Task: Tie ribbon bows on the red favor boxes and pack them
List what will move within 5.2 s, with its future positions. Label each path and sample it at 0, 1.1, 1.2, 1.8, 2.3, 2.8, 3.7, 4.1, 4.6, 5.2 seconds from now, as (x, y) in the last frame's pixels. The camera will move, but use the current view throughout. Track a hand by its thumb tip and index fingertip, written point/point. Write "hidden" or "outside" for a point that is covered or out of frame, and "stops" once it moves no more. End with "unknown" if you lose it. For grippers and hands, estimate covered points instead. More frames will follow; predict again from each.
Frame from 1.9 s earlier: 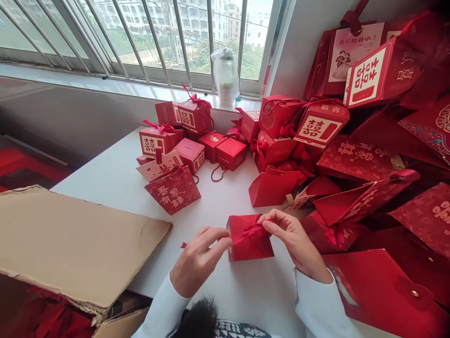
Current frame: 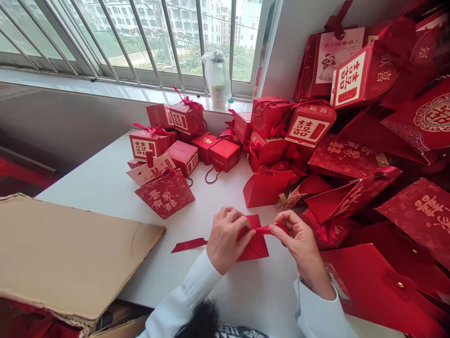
small red favor box: (250, 238) (245, 239) (245, 239) (240, 240) (238, 241) (238, 241) (237, 241) (242, 241) stops
red satin ribbon: (255, 231) (244, 235) (243, 236) (240, 238) (239, 238) (240, 239) (241, 236) stops
left hand: (253, 228)/(249, 231) (229, 235)/(217, 252) (232, 245)/(218, 257) (216, 237)/(222, 249) (231, 235)/(232, 241) (236, 239)/(234, 240) (234, 236)/(239, 241) (237, 236)/(239, 242) (234, 231)/(236, 240) (235, 234)/(235, 241)
right hand: (271, 224)/(278, 225) (252, 228)/(254, 231) (253, 231)/(258, 234) (259, 232)/(267, 242) (248, 238)/(245, 244) (247, 235)/(244, 243) (247, 238)/(243, 247) (252, 234)/(249, 243) (250, 233)/(245, 240) (254, 232)/(250, 235)

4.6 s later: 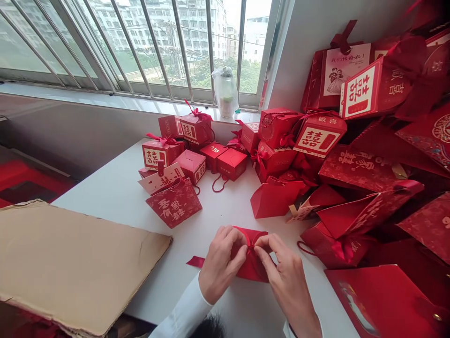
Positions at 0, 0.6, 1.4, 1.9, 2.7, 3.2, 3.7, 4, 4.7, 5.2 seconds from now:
small red favor box: (250, 254) (252, 254) (253, 255) (254, 257) (257, 261) (258, 260) (257, 261) (259, 260) (265, 261) (265, 261)
red satin ribbon: (251, 247) (253, 248) (253, 251) (255, 253) (259, 255) (260, 257) (258, 256) (259, 257) (268, 255) (269, 256)
left hand: (243, 243)/(245, 253) (244, 246)/(245, 255) (237, 261)/(226, 273) (242, 268)/(231, 273) (249, 273)/(240, 281) (242, 265)/(231, 275) (231, 261)/(220, 264) (228, 256)/(220, 259) (264, 252)/(261, 252) (263, 247)/(260, 242)
right hand: (260, 246)/(255, 253) (265, 246)/(261, 248) (273, 249)/(275, 239) (270, 248)/(272, 239) (270, 252)/(270, 254) (274, 251)/(278, 251) (279, 245)/(284, 235) (281, 248)/(286, 237) (283, 250)/(286, 236) (303, 254)/(302, 245)

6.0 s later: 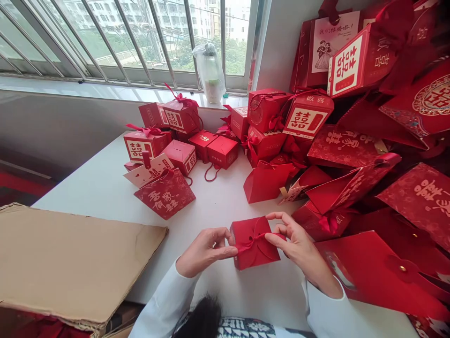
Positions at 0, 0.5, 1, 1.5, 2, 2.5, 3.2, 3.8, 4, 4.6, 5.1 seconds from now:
red satin ribbon: (253, 239) (253, 241) (252, 240) (262, 233) (262, 232) (262, 235) (265, 226) (251, 237) (257, 232) stops
left hand: (239, 249)/(232, 254) (233, 244)/(223, 257) (230, 252)/(225, 257) (260, 249)/(259, 249) (260, 259)/(259, 263) (263, 245)/(262, 245) (262, 246)/(255, 225) (253, 234)/(260, 211) (246, 231)/(258, 214) (249, 234)/(258, 218) (248, 232)/(254, 222)
right hand: (266, 232)/(267, 221) (267, 231)/(269, 218) (266, 230)/(268, 217) (266, 228)/(267, 217) (266, 227)/(265, 216) (265, 226)/(266, 217) (275, 215)/(274, 203) (248, 239)/(249, 219) (260, 240)/(262, 229) (258, 238)/(250, 237) (255, 236)/(252, 236)

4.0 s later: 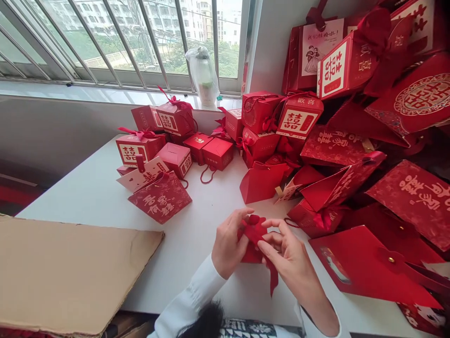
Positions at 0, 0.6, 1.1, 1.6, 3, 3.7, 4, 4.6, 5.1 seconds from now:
left hand: (243, 232)/(255, 214) (247, 234)/(255, 218) (245, 233)/(252, 223) (240, 231)/(247, 219) (241, 236)/(245, 239) (240, 231)/(234, 235) (235, 231)/(231, 235) (237, 231)/(230, 235) (221, 243)/(228, 254)
right hand: (258, 240)/(259, 229) (255, 238)/(248, 237) (253, 236)/(249, 236) (256, 237)/(250, 241) (252, 241)/(254, 240) (261, 230)/(265, 238) (265, 232)/(271, 240) (265, 232)/(271, 239) (264, 230)/(271, 236)

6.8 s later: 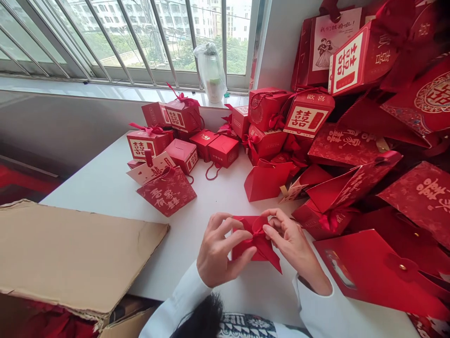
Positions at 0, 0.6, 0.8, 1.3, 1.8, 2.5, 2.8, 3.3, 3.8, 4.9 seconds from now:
left hand: (250, 242)/(253, 239) (253, 234)/(251, 233) (243, 223)/(239, 214) (239, 219)/(238, 227) (235, 219)/(229, 213) (241, 222)/(241, 214) (240, 218)/(241, 218) (238, 227)/(238, 217) (238, 229)/(241, 227) (236, 230)/(240, 222)
right hand: (264, 225)/(262, 219) (266, 225)/(265, 217) (264, 224)/(264, 219) (266, 228)/(265, 220) (269, 227)/(274, 213) (269, 245)/(277, 227) (269, 252)/(273, 231) (275, 251)/(275, 235) (266, 228)/(264, 223) (264, 228)/(268, 216)

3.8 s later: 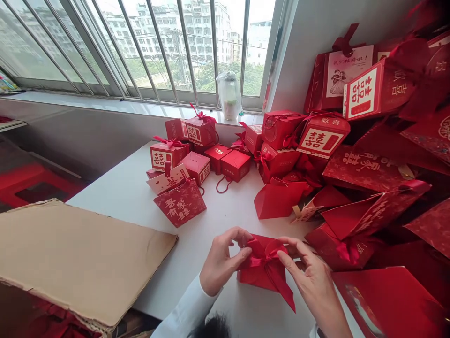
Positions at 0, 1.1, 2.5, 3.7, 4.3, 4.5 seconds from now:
small red favor box: (261, 262) (263, 263) (269, 261) stops
red satin ribbon: (265, 259) (266, 258) (274, 256) stops
left hand: (250, 248)/(253, 247) (248, 249)/(253, 241) (262, 257)/(269, 253) (271, 252)/(273, 256) (270, 253)/(269, 248) (265, 252)/(267, 257)
right hand: (280, 251)/(277, 244) (278, 250)/(281, 238) (295, 260)/(303, 246) (280, 245)/(283, 231) stops

